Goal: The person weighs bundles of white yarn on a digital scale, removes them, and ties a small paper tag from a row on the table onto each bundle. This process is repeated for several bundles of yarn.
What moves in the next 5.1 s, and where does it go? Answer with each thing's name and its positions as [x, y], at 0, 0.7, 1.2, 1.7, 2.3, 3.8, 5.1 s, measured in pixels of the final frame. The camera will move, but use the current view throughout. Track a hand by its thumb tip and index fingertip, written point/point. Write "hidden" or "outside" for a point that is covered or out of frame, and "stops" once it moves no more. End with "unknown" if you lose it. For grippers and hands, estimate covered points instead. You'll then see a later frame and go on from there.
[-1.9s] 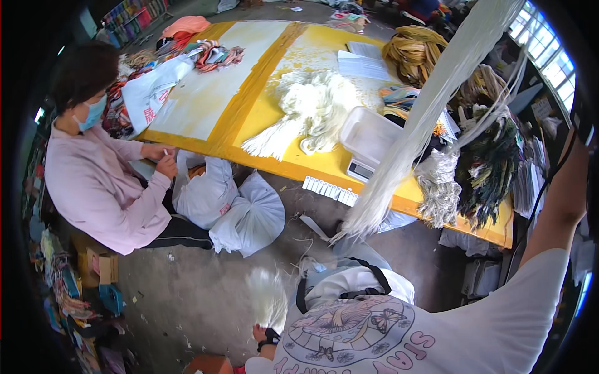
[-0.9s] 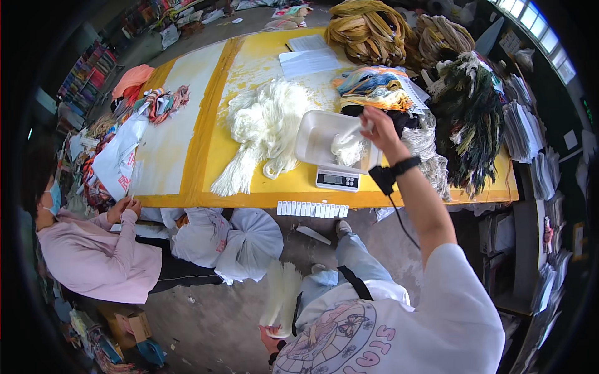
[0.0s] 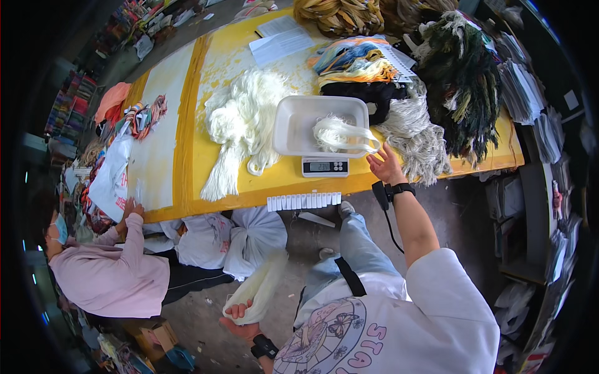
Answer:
thick white yarn hank: [256, 292] [266, 290] [249, 302] [249, 308] [254, 300] [247, 303] [240, 302]
small white yarn bundle: [339, 135] [336, 136] [308, 278] [271, 290] [315, 253] [272, 297] [269, 297]
small white paper tag: [337, 198] [337, 198] [337, 198] [337, 198] [337, 198] [245, 320] [238, 329]
left hand: [219, 320]/[228, 311] [229, 310]/[236, 307] [228, 301]/[248, 282] [257, 303]/[262, 287] [210, 325]/[208, 317] [251, 302]/[257, 293] [253, 298]/[256, 291]
right hand: [386, 143]/[376, 150] [380, 129]/[377, 123] [280, 290]/[277, 288] [270, 299]/[267, 298] [330, 233]/[327, 232] [272, 296]/[277, 295] [263, 298]/[252, 299]

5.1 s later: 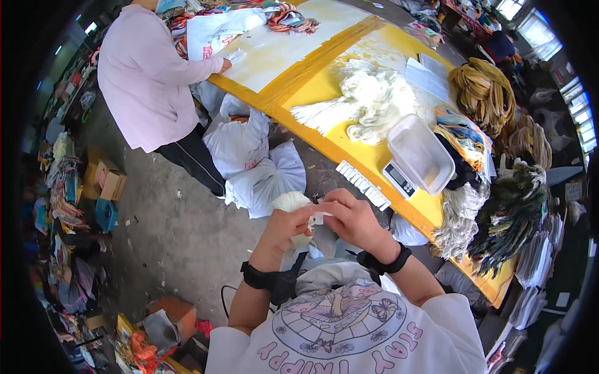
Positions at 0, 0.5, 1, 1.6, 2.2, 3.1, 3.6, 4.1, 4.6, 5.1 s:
thick white yarn hank: [291, 206] [282, 214] [257, 222] [274, 219] [278, 216] [279, 227] [272, 259] [245, 297] [282, 227] [310, 193]
small white yarn bundle: [314, 224] [323, 224] [394, 81] hidden hidden hidden hidden hidden hidden hidden
small white yarn bundle: hidden hidden hidden hidden [308, 197] [333, 185] [423, 144] [512, 104] [422, 163] [419, 167]
left hand: [312, 210]/[314, 209] [312, 217]/[311, 210] [254, 209]/[267, 212] [262, 204]/[283, 196] [284, 208]/[286, 202] [243, 228]/[251, 239] [248, 275]/[250, 282] [237, 265]/[246, 270] [245, 233]/[257, 231] [269, 179]/[282, 182]
right hand: [327, 217]/[322, 209] [321, 206]/[321, 221] [407, 75]/[413, 69] [290, 210]/[287, 211] [300, 213]/[298, 212] [364, 166]/[357, 178] unknown

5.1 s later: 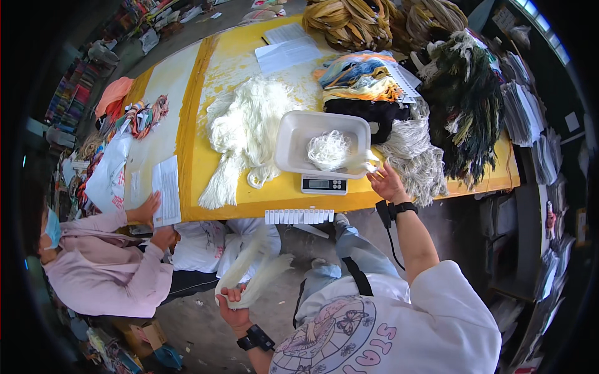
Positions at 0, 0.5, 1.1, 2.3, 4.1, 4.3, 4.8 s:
thick white yarn hank: [251, 279] [253, 282] [252, 277] [234, 284] [277, 289] [291, 316] [300, 328]
small white yarn bundle: [334, 151] [334, 151] [337, 149] [270, 211] hidden hidden [305, 59]
left hand: [215, 296]/[224, 292] [224, 293]/[233, 283] [219, 291]/[224, 280] [234, 273]/[240, 262] [267, 319]/[271, 321] [280, 336]/[285, 339] [270, 339]/[280, 340]
right hand: [386, 161]/[375, 167] [385, 163]/[378, 168] [386, 155]/[390, 151] [247, 271]/[248, 270] unknown

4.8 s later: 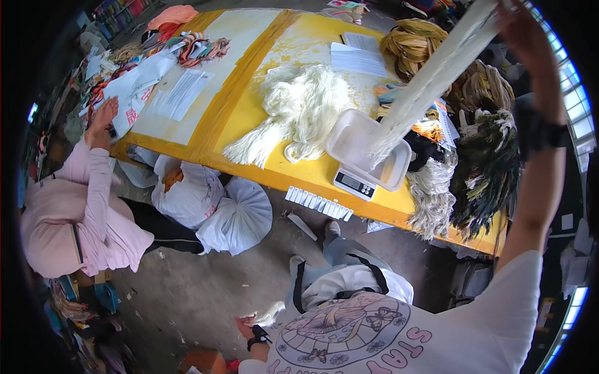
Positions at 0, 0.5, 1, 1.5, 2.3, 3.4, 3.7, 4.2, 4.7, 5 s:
thick white yarn hank: [268, 316] [256, 261] [237, 240] [236, 250] [251, 264] [246, 285] [251, 278] [260, 270] [241, 273] [225, 276]
small white yarn bundle: [433, 79] [368, 160] [367, 162] [367, 162] [380, 161] [277, 260] [280, 257] [289, 251] [311, 237] [333, 230]
left hand: [233, 317]/[243, 322] [224, 277]/[232, 266] [193, 254]/[205, 232] [177, 273]/[181, 237] [212, 264]/[221, 264] [256, 270]/[261, 270] [263, 266]/[269, 267] [274, 259]/[272, 256] [187, 284]/[191, 274] [159, 307]/[164, 300]

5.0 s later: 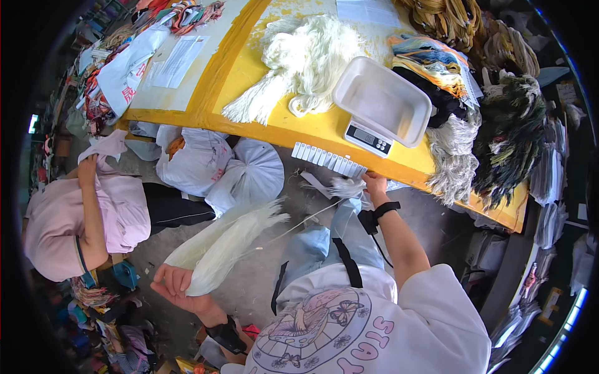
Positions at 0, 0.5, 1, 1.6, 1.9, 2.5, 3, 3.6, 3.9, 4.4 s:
thick white yarn hank: [221, 247] [206, 271] [258, 263] [244, 254] [238, 254] [237, 265] [234, 262] [234, 267] [231, 265] [237, 262]
small white yarn bundle: [345, 189] [379, 191] [287, 267] [285, 232] [282, 231] [277, 231] [290, 46] hidden hidden hidden
small white paper tag: [360, 172] [405, 190] [279, 275] [275, 250] [274, 251] [268, 252] hidden hidden hidden hidden
left hand: [153, 286]/[157, 279] [166, 318]/[173, 313] [294, 265]/[297, 240] [277, 247]/[274, 241] [269, 244]/[268, 240] [263, 252]/[257, 245] [217, 254]/[227, 248] [219, 258]/[240, 235] [224, 260]/[236, 244] [233, 254]/[246, 238]
right hand: [363, 175]/[365, 176] [407, 193]/[407, 197] [286, 274]/[290, 274] [290, 250]/[283, 243] [283, 248]/[274, 242] [266, 241]/[267, 240] outside [240, 262]/[240, 259] [248, 252]/[246, 248] [255, 244]/[253, 242]

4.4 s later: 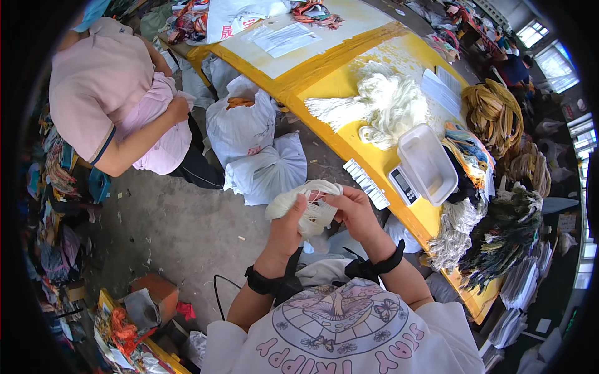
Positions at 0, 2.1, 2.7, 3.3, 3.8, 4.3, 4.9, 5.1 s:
thick white yarn hank: [296, 208] [281, 222] [326, 177] [335, 184] [330, 194] [344, 202] [341, 213] [334, 211]
small white yarn bundle: [325, 188] [440, 162] [424, 178] [424, 178] [438, 175] [459, 219] [372, 212] [371, 215]
left hand: [303, 197]/[315, 193] [244, 223]/[250, 218] [288, 158]/[293, 143] [295, 160]/[313, 163] [296, 178]/[312, 182] [357, 221]/[356, 231] [364, 215]/[366, 215] [357, 212]/[359, 213]
right hand: [328, 199]/[322, 198] [474, 151]/[479, 159] [447, 220]/[435, 217] [445, 217]/[432, 213] [465, 203]/[467, 198] [474, 231]/[478, 194] [378, 227]/[384, 208] [375, 224]/[380, 205]

